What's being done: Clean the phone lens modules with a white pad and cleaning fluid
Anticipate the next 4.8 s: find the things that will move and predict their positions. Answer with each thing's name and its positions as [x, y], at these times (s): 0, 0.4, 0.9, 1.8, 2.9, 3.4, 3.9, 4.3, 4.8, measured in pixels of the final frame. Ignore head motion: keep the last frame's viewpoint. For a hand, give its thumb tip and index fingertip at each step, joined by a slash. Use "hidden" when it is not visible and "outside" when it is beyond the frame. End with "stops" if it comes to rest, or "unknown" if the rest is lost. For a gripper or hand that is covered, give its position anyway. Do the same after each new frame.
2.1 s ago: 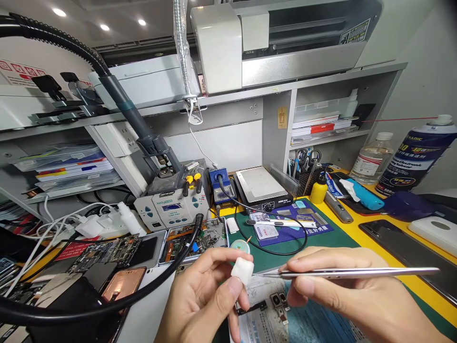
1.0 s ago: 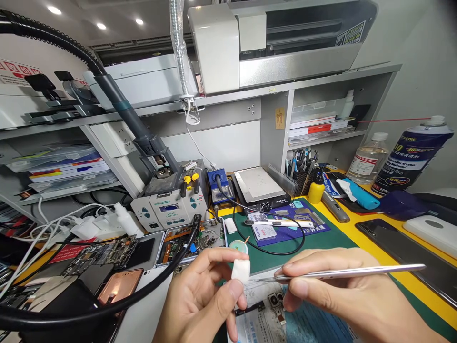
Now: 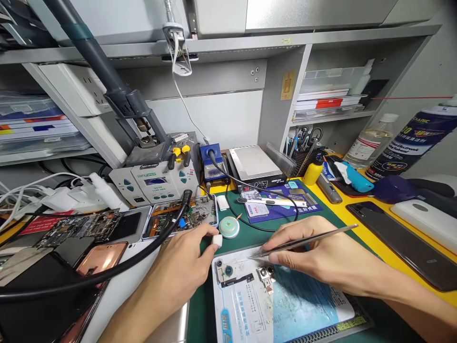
metal tweezers: [306, 241] [305, 241] [312, 232] [319, 210] hidden [338, 182] [324, 206] [332, 217] [349, 241]
white cleaning pad: [217, 240] [214, 242] [210, 244] [210, 244] [210, 244] [210, 244] [210, 242] [244, 246] [248, 261]
left hand: [214, 240]/[219, 240] [208, 244]/[213, 241] [220, 243]/[222, 238] [200, 232]/[210, 236] unknown
right hand: [266, 256]/[261, 255] [266, 255]/[261, 253] [268, 246]/[265, 246] [290, 224]/[281, 218] unknown

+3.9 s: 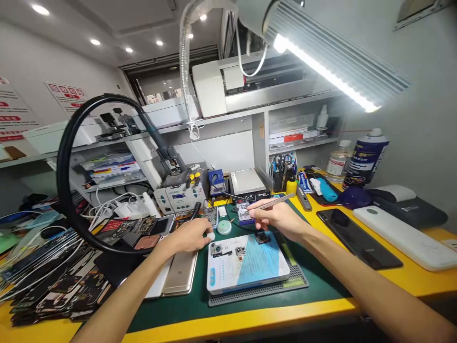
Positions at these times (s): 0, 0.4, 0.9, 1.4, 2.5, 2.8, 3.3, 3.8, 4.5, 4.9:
metal tweezers: [270, 204] [268, 208] [276, 221] [274, 226] [268, 227] [268, 228] [269, 220] [274, 217] [266, 213] [268, 216]
white cleaning pad: [211, 235] [233, 238] [235, 248] [237, 250] [238, 251] [239, 250] [239, 244] [241, 245] [248, 247] [247, 250]
left hand: [218, 227]/[214, 224] [230, 235]/[235, 230] [228, 236]/[235, 230] [229, 236]/[235, 231] [230, 238]/[237, 232] [229, 237]/[237, 229] [228, 237]/[234, 224] [229, 235]/[233, 230] [229, 246]/[233, 240] [236, 249]/[235, 245]
right hand: [248, 211]/[246, 212] [252, 219]/[251, 219] [252, 233]/[250, 230] [253, 237]/[247, 232] [248, 239]/[240, 233] [247, 240]/[240, 234] [249, 235]/[244, 229] [255, 235]/[250, 224] [253, 224]/[253, 225] [250, 229]/[251, 230]

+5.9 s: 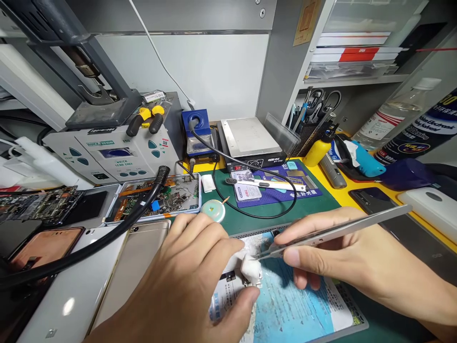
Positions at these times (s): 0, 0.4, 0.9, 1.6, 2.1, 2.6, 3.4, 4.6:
metal tweezers: [332, 232] [332, 233] [355, 241] [353, 260] [353, 261] [355, 263] [380, 248] [342, 229]
white cleaning pad: [251, 270] [249, 271] [250, 272] [249, 273] [250, 273] [250, 273] [240, 241] [229, 238]
left hand: [241, 278]/[243, 264] [239, 274]/[244, 270] [239, 275]/[241, 274] [235, 275]/[248, 273] [243, 272]/[247, 274] [237, 268]/[247, 278] [229, 249]/[242, 245] [221, 249]/[229, 241]
right hand: [283, 268]/[274, 249] [288, 271]/[275, 247] [294, 277]/[285, 257] [283, 274]/[274, 274] [284, 277]/[275, 279] [284, 281]/[275, 278] [296, 260]/[284, 247] [313, 211]/[312, 206]

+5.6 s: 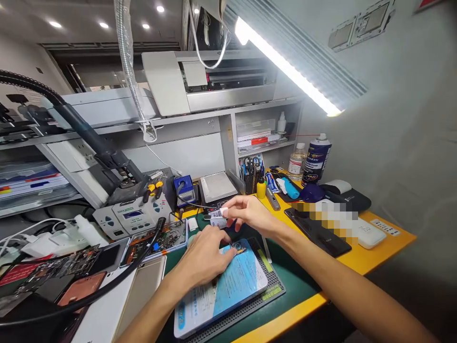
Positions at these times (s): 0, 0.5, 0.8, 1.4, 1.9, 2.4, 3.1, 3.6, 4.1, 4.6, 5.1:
white cleaning pad: [224, 212] [230, 217] [220, 223] [218, 223] [216, 219] [212, 227] [216, 226] [213, 230] stops
single-lens camera module: [238, 249] [230, 242] [213, 239] [212, 232] [214, 240] [215, 243] stops
left hand: [235, 248]/[228, 243] [229, 246]/[221, 241] [207, 245]/[206, 239] [206, 233]/[206, 228] [208, 239]/[206, 255] [206, 244]/[205, 255] [209, 246]/[206, 256] [210, 245]/[206, 256] [209, 247]/[208, 256] stops
right hand: [221, 211]/[219, 211] [226, 216]/[225, 218] [218, 222]/[215, 223] [215, 222]/[217, 219] [215, 221]/[213, 217] [214, 231]/[213, 231] [220, 234]/[211, 234] [218, 238]/[209, 236] [217, 237]/[207, 234] [217, 237]/[208, 235] [218, 240]/[206, 237]

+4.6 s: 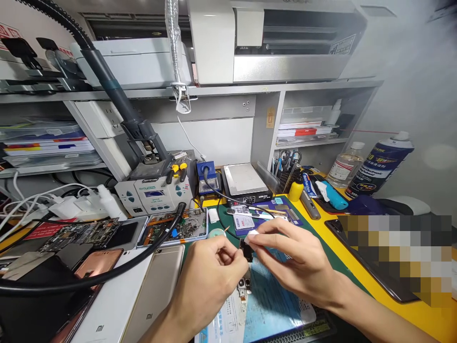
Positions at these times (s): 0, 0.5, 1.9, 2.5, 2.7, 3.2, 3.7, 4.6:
single-lens camera module: [246, 252] [246, 252] [253, 258] [253, 261] [253, 261] [253, 262] [249, 259] [248, 262]
left hand: [242, 254]/[237, 268] [243, 257]/[238, 269] [250, 258]/[243, 271] [249, 260]/[245, 273] [250, 264]/[245, 275] [249, 263]/[244, 275] [245, 257]/[243, 280] [246, 253]/[242, 234]
right hand: [257, 246]/[247, 242] [257, 250]/[245, 245] [263, 233]/[260, 235] [257, 241]/[255, 241] [256, 241]/[254, 241] [257, 240]/[255, 239] [261, 230]/[261, 237] [263, 236]/[259, 244]

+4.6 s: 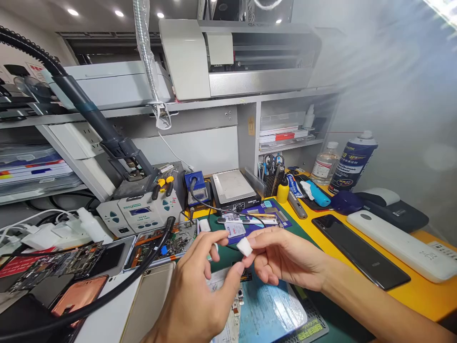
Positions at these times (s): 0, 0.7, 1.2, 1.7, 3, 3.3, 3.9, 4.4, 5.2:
metal tweezers: hidden [291, 255] [324, 270] [330, 236] [276, 257] [276, 260] [274, 264] [274, 265] [281, 257]
white cleaning pad: [244, 247] [221, 245] [208, 244] [192, 253] [201, 272] [203, 276] [200, 275] [201, 276] [195, 266]
left hand: [234, 262]/[229, 243] [224, 252]/[221, 242] [211, 252]/[210, 241] [197, 259]/[196, 249] [199, 280]/[200, 269] [201, 282]/[201, 270] [200, 281]/[198, 270] [199, 280]/[198, 270] [187, 268]/[199, 256]
right hand: [248, 243]/[245, 251] [291, 222]/[293, 226] [303, 247]/[301, 241] [304, 235]/[298, 236] [235, 270]/[226, 261] [236, 275]/[225, 266] [238, 281]/[225, 268] [240, 281]/[227, 267] [244, 263]/[235, 256]

